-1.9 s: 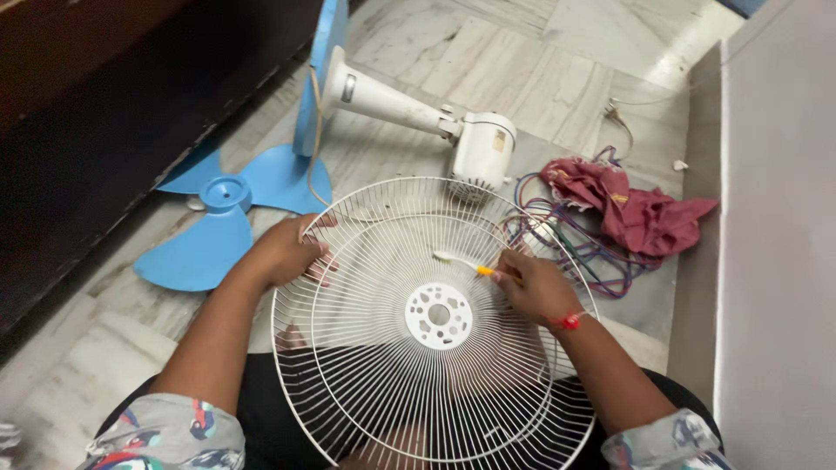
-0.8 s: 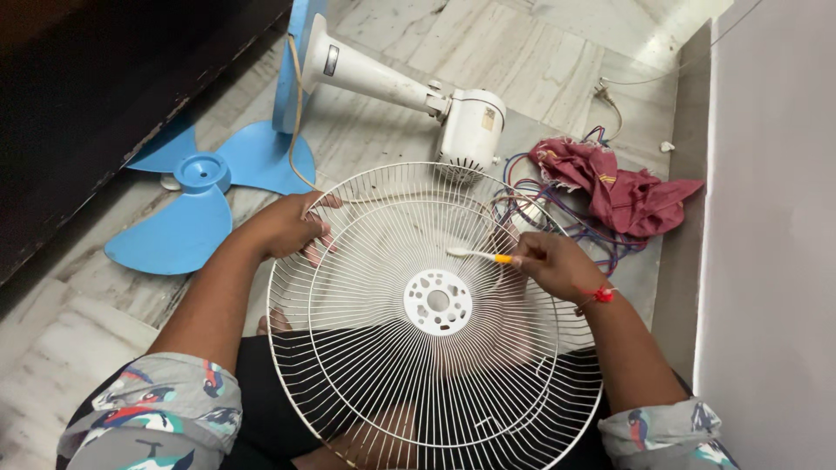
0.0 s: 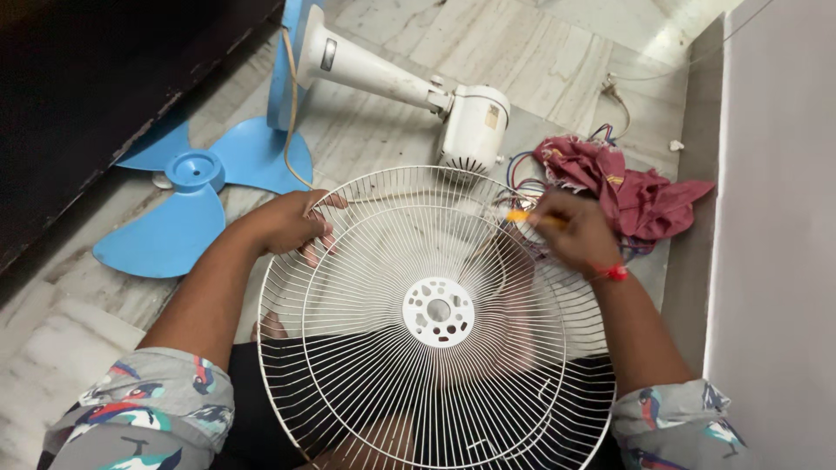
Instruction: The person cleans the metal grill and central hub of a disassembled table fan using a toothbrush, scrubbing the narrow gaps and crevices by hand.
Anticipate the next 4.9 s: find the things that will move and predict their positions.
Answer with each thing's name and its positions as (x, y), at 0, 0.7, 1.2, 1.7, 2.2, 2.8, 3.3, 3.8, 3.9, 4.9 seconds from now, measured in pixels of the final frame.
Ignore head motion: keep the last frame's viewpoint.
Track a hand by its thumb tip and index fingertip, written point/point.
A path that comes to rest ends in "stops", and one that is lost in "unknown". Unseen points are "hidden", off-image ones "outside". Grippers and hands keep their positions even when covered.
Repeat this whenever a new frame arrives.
white wire fan grill: (438, 311) (434, 313) (435, 315) (433, 324) (431, 326) stops
yellow and white toothbrush: (515, 215) (493, 254) (504, 220) (515, 200) (496, 201) (483, 230) (467, 270) (472, 270) (469, 251) (469, 260)
right hand: (534, 225)/(535, 223) (504, 257)/(513, 259) (513, 226)/(522, 222) (529, 208)/(536, 203) (509, 213)/(513, 205) (501, 231)/(502, 232) (486, 270)/(488, 274) (484, 269)/(493, 271) (483, 257)/(495, 259) (486, 264)/(490, 266)

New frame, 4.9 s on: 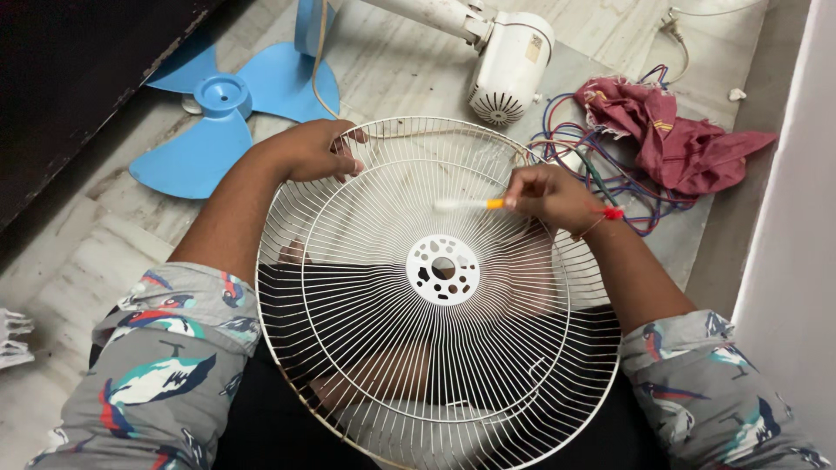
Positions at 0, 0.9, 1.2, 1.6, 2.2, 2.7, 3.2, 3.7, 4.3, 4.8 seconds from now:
yellow and white toothbrush: (491, 204) (490, 209) (493, 203) (490, 200) (492, 184) (503, 153) (501, 155) (510, 142) (510, 175) (503, 179)
right hand: (509, 209)/(512, 210) (508, 213)/(513, 214) (509, 208)/(518, 210) (509, 197)/(513, 199) (503, 191)/(515, 194) (512, 171)/(522, 173) (515, 167)/(519, 160) (528, 154)/(539, 147) (519, 171)/(520, 173) (517, 170)/(490, 172)

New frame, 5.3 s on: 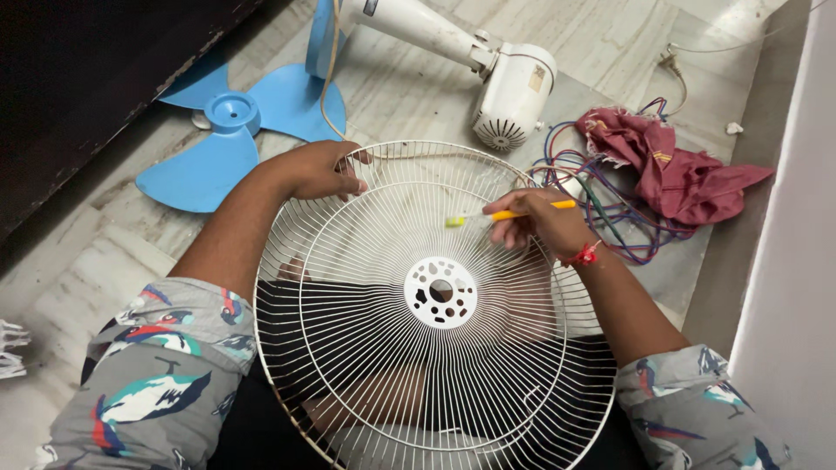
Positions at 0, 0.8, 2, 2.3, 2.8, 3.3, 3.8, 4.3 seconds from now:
white wire fan grill: (440, 291) (442, 291) (446, 273) stops
yellow and white toothbrush: (500, 215) (499, 203) (415, 207) (430, 226) (404, 229) (406, 223) stops
left hand: (363, 189)/(364, 164) (369, 163)/(360, 126) (408, 226)/(399, 215) (422, 229)/(407, 237) (394, 238)/(400, 229) (396, 233)/(398, 223) (386, 234)/(394, 223) (387, 226)/(394, 216)
right hand: (522, 201)/(493, 211) (495, 210)/(485, 203) (539, 178)/(552, 174) (537, 177)/(550, 173) (536, 179)/(546, 175) (533, 182)/(548, 178) (532, 184)/(549, 176) (534, 187)/(549, 184)

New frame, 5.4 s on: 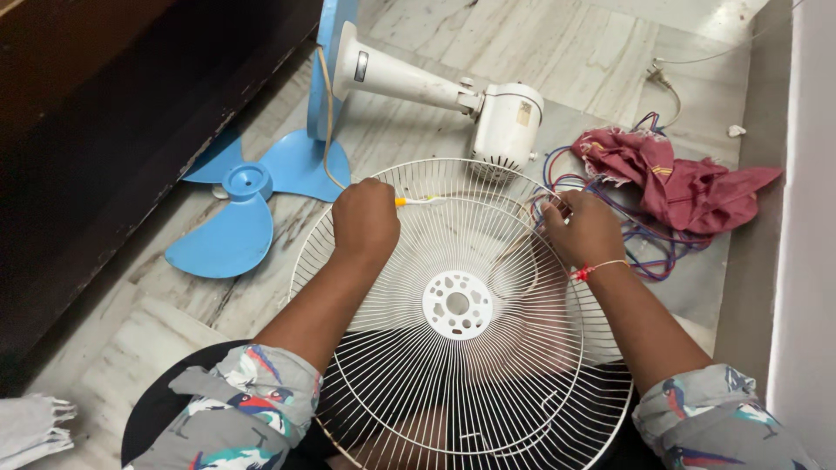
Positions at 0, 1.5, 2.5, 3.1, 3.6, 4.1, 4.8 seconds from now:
yellow and white toothbrush: (401, 202) (390, 224) (404, 248) (397, 247) (399, 267) (397, 257) (397, 286)
left hand: (380, 206)/(385, 205) (379, 231)/(377, 224) (391, 259)/(387, 255) (383, 259)/(383, 251) (380, 272)/(383, 266) (374, 259)/(379, 253) (375, 293)/(376, 294)

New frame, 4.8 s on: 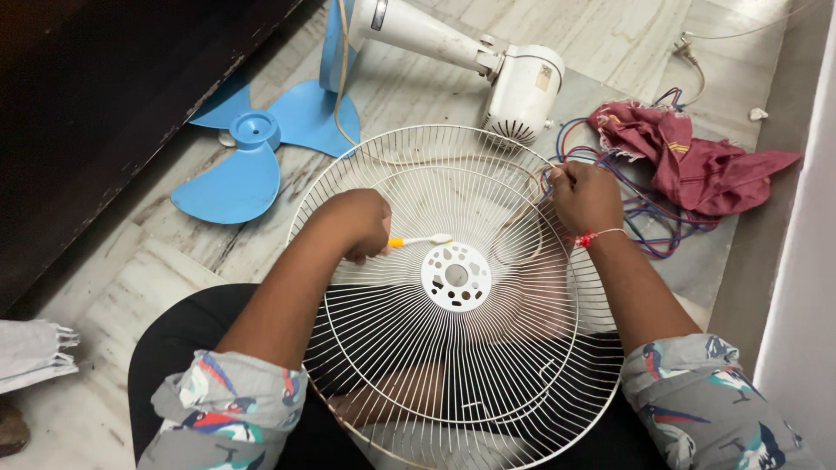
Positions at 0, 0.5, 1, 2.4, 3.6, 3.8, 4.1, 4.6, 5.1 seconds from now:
yellow and white toothbrush: (397, 243) (399, 238) (392, 228) (395, 234) (383, 187) (383, 185) (383, 184) (385, 165) (378, 157)
left hand: (376, 249)/(376, 249) (371, 246)/(368, 242) (381, 239)/(369, 244) (365, 236)/(364, 232) (364, 193)/(366, 185) (363, 191)/(366, 184) (365, 191)/(366, 182) (364, 169)/(366, 169) (359, 165)/(359, 162)

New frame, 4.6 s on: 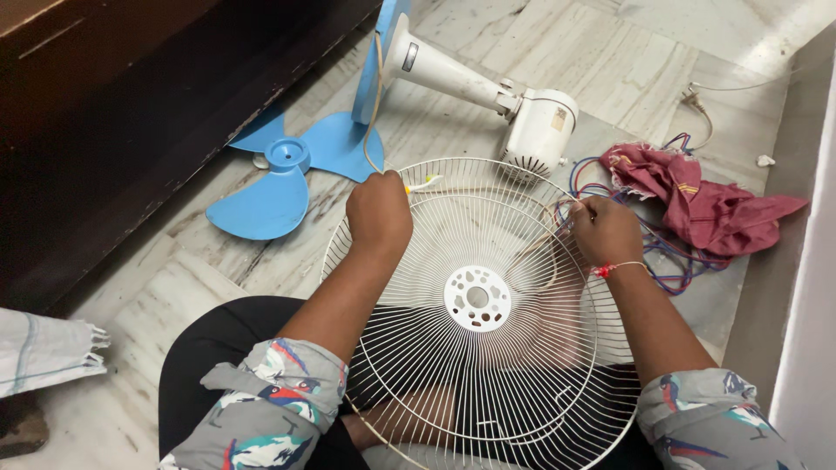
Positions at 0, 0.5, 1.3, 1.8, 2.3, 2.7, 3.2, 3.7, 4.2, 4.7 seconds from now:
yellow and white toothbrush: (409, 189) (403, 181) (401, 212) (412, 245) (417, 258) (419, 255) (409, 267) (408, 255) (418, 274) (412, 265)
left hand: (389, 192)/(391, 192) (385, 188)/(385, 186) (389, 223)/(383, 215) (385, 253)/(382, 249) (403, 264)/(392, 266) (395, 259)/(389, 250) (392, 272)/(390, 264) (393, 264)/(390, 255) (410, 280)/(400, 275) (393, 267)/(394, 262)

